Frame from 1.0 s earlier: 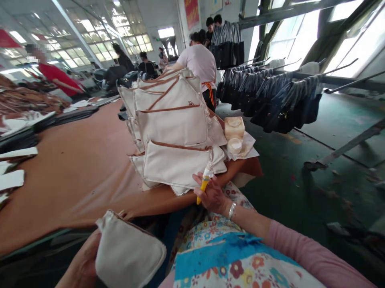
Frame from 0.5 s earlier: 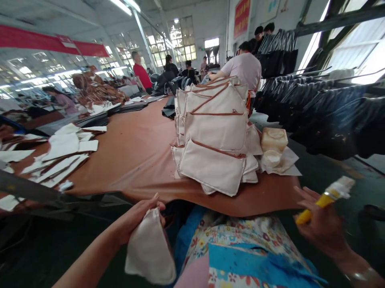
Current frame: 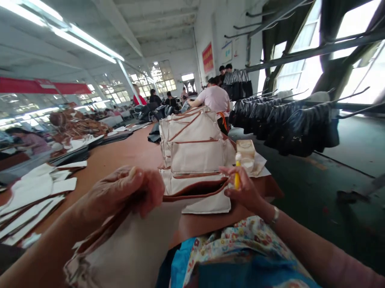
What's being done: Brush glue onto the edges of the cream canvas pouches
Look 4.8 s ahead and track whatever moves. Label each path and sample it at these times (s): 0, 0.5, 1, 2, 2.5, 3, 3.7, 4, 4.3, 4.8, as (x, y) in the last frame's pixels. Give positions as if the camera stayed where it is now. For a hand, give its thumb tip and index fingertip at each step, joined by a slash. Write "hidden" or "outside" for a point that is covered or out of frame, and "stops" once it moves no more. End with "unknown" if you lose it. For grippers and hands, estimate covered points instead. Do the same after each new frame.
yellow-handled glue brush: (238, 174) (219, 171) (240, 147) (242, 137) (227, 151) (240, 156) (252, 144) (259, 139) (258, 134) (239, 132)
cream canvas pouch: (126, 246) (195, 189) (202, 174) (206, 172) (195, 169) (126, 172) (161, 150) stops
cream canvas pouch: (196, 157) (196, 157) (196, 157) (196, 157) (196, 157) (196, 157) (196, 149) (200, 148) (201, 147) (198, 151)
left hand: (140, 172)/(150, 208) (192, 173)/(191, 170) (207, 169)/(209, 172) (217, 173)/(220, 173) (210, 175)/(212, 173) (127, 150)/(121, 158) (210, 145)/(208, 142) (212, 148)/(209, 138) (209, 150)/(213, 149) (214, 156)/(218, 156)
right hand: (225, 193)/(230, 178) (208, 181)/(214, 174) (239, 151)/(232, 143) (234, 135)/(236, 143) (224, 148)/(227, 156) (243, 149)/(241, 155) (253, 139)/(250, 144) (261, 133)/(257, 139) (260, 126)/(258, 134) (237, 126)/(238, 135)

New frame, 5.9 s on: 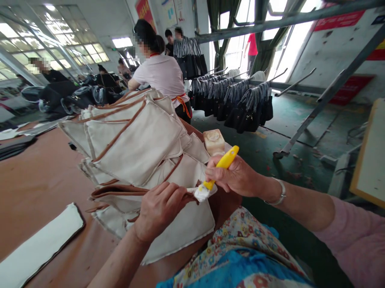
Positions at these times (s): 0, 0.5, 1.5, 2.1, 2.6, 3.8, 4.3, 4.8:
yellow-handled glue brush: (217, 173) (340, 107) (218, 158) (208, 164) (218, 155) (235, 171) hidden hidden
cream canvas pouch: (144, 206) (106, 253) (172, 215) (182, 221) (183, 223) (182, 228) outside (51, 260)
left hand: (190, 198)/(185, 196) (10, 116)/(115, 172) (180, 180)/(173, 177) (193, 192)/(194, 188) (197, 199)/(199, 197) (181, 215)/(176, 211) outside (95, 214)/(94, 207)
right hand: (212, 164)/(214, 176) (356, 85)/(351, 104) (217, 149)/(217, 157) (206, 153)/(209, 161) (211, 148)/(213, 158) (231, 165)/(232, 173) unknown

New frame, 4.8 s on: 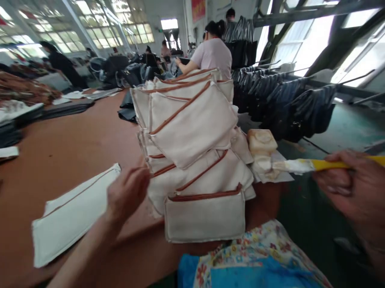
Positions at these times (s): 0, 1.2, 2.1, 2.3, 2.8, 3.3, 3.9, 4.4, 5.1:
yellow-handled glue brush: hidden (288, 159) (299, 170) (323, 176) (325, 190) (321, 196) outside (341, 187) (290, 186)
cream canvas pouch: (205, 216) (202, 216) (203, 213) (212, 215) (224, 222) (227, 223) (327, 268) (246, 233) (205, 215)
left hand: (147, 180)/(146, 173) (227, 214)/(226, 216) (234, 193)/(232, 192) (242, 195)/(240, 193) (252, 204)/(250, 201) (257, 216)/(259, 212) (372, 192)/(320, 215) unknown

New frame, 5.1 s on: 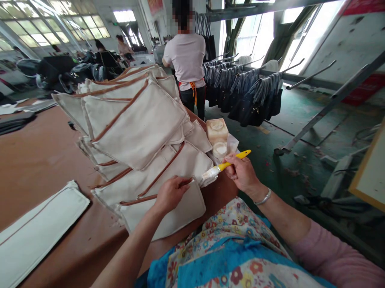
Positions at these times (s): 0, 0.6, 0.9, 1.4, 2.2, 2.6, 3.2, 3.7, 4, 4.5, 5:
yellow-handled glue brush: (225, 166) (223, 161) (212, 173) (218, 165) (225, 153) (247, 155) (234, 139) (231, 155) (249, 142) (236, 151) (243, 153)
cream canvas pouch: (164, 210) (174, 223) (176, 228) hidden (79, 186) stops
cream canvas pouch: (141, 122) (141, 122) (141, 122) (141, 122) (137, 126) (145, 127) (184, 198) (190, 193) (195, 194) (203, 206) (200, 210)
left hand: (188, 185)/(189, 183) (192, 196)/(195, 194) (191, 198)/(192, 198) (134, 233)/(137, 233) (120, 145)/(119, 137) (138, 101)/(130, 103) (178, 172)/(175, 176) (192, 171)/(193, 165) (197, 174)/(199, 169) (201, 185)/(204, 182) (202, 192)/(205, 194)
right hand: (226, 158)/(225, 163) (218, 158)/(217, 164) (210, 165)/(212, 173) unknown

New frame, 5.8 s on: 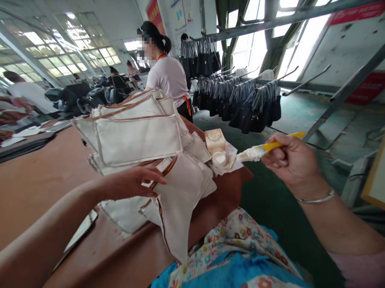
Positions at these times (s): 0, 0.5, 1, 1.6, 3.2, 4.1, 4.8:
yellow-handled glue brush: (269, 147) (228, 167) (212, 156) (207, 161) (223, 173) (230, 150) (233, 147)
cream canvas pouch: (173, 208) (175, 204) (181, 205) (187, 208) (82, 217) stops
cream canvas pouch: (197, 172) (197, 172) (197, 172) (197, 172) (197, 172) (202, 202) (194, 207)
left hand: (157, 190)/(166, 187) (173, 178)/(169, 178) (184, 183)/(182, 181) (193, 192)/(195, 190) (67, 184)/(65, 183) (202, 176)/(204, 171) (201, 194)/(204, 190)
right hand: (276, 138)/(275, 144) (229, 160)/(230, 165) (211, 150)/(214, 153) (207, 150)/(211, 153) (223, 164)/(226, 170) (227, 143)/(230, 145) (227, 143)/(230, 146)

